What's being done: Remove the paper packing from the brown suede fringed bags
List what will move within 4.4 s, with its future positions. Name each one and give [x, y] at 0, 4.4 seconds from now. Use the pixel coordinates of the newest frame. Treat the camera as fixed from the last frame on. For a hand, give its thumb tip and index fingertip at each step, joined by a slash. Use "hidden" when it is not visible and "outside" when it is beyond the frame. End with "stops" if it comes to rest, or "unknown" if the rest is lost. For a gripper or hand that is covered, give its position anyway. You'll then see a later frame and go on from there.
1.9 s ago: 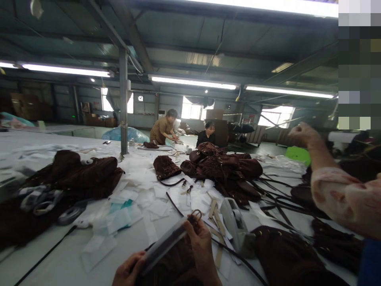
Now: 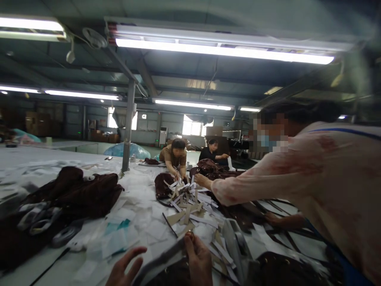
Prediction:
left hand: [150, 254]/[153, 244] [165, 249]/[170, 248]
right hand: [185, 233]/[182, 237] [173, 232]/[167, 243]

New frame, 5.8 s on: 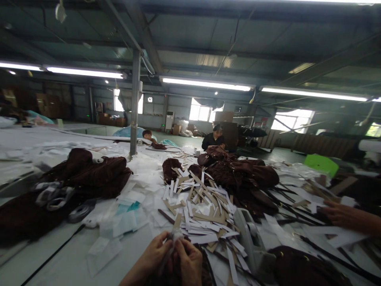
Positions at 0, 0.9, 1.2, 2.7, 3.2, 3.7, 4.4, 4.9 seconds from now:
paper-wrapped bag strap: [173, 239] [166, 243] [175, 246] [170, 232] [169, 250] [172, 242] [176, 228] [175, 226]
left hand: [178, 239]/[180, 239] [170, 233]/[171, 245] [178, 243]/[180, 242] [162, 237]/[158, 246] [151, 253]/[147, 269] [155, 232]/[156, 218] [175, 226]/[179, 235] [172, 226]/[175, 232]
right hand: [177, 239]/[174, 243] [171, 244]/[167, 248] [172, 242]/[169, 239] [185, 222]/[183, 232] [190, 233]/[190, 237] unknown

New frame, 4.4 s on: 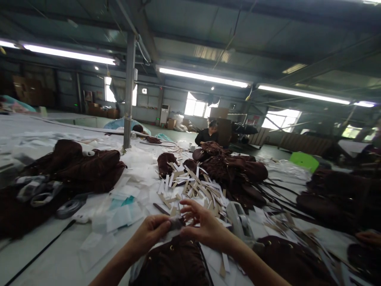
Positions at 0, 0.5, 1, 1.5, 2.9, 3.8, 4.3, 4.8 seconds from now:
paper-wrapped bag strap: [175, 224] [173, 222] [177, 227] [182, 232] [181, 229] [181, 229] [172, 242] [171, 242]
left hand: [173, 222]/[177, 230] [170, 221]/[172, 227] [173, 225]/[173, 232] [179, 229]/[175, 241] [179, 229]/[182, 236] [182, 232]/[174, 239] [182, 243]/[181, 245] [169, 245]/[166, 252]
right hand: [181, 231]/[179, 207] [182, 225]/[180, 228] [182, 230]/[182, 236] [190, 226]/[188, 228] [185, 225]/[184, 230] [182, 231]/[180, 215] [175, 226]/[170, 219] [175, 212]/[179, 230]

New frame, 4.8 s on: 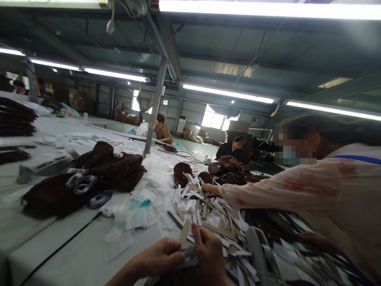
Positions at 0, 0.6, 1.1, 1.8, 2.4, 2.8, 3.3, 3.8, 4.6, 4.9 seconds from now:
paper-wrapped bag strap: [188, 254] [186, 245] [184, 241] [187, 245] [186, 244] [191, 248] [189, 262] [188, 265] [186, 260] [186, 260]
left hand: [187, 256]/[182, 263] [180, 254]/[179, 260] [182, 246]/[185, 247] [188, 246]/[181, 242] [189, 246]/[187, 252] [193, 254]/[189, 257] [192, 263]/[195, 260] [192, 261]/[193, 264] [188, 254]/[186, 264] [188, 253]/[185, 262]
right hand: [193, 224]/[195, 244] [196, 218]/[195, 225] [196, 219]/[185, 228] [196, 235]/[179, 237] [200, 240]/[187, 243] [190, 250]/[187, 246] [192, 257]/[188, 255] [196, 255]/[188, 262] unknown

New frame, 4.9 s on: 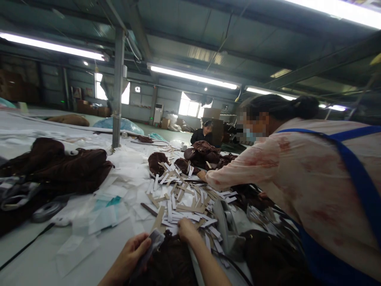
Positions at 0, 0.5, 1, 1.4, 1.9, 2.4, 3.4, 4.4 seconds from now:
paper-wrapped bag strap: [154, 242] [149, 242] [148, 242] [148, 240] [144, 240] [142, 239] [150, 246] [157, 257]
cardboard strip: [180, 223] [184, 218] [193, 224] [171, 242] [182, 241] [152, 246] [156, 251] [161, 260]
left hand: [154, 236]/[153, 244] [148, 237]/[150, 246] [149, 234]/[149, 245] [148, 232]/[149, 242] [145, 233]/[146, 243] [142, 234]/[144, 242] [150, 248]/[150, 257] [156, 260]/[155, 272]
right hand: [175, 224]/[178, 221] [189, 219]/[189, 225] [197, 225]/[195, 226] [174, 242]/[175, 248] [184, 240]/[182, 246] [156, 244]/[152, 256] [156, 249]/[155, 246] [161, 255]/[160, 264]

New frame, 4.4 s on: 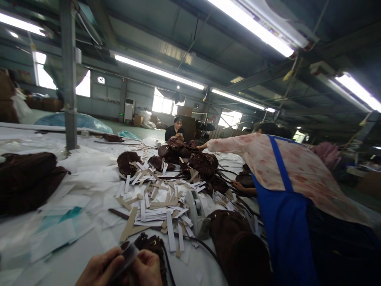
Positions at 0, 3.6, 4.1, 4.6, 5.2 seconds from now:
paper-wrapped bag strap: [126, 256] [115, 250] [122, 257] [129, 260] [124, 258]
cardboard strip: [131, 257] [122, 239] [128, 243] [131, 258] [126, 254]
left hand: [125, 258]/[124, 271] [124, 255]/[126, 257] [119, 266]/[124, 263] [124, 273]/[129, 273] [127, 259]/[127, 266]

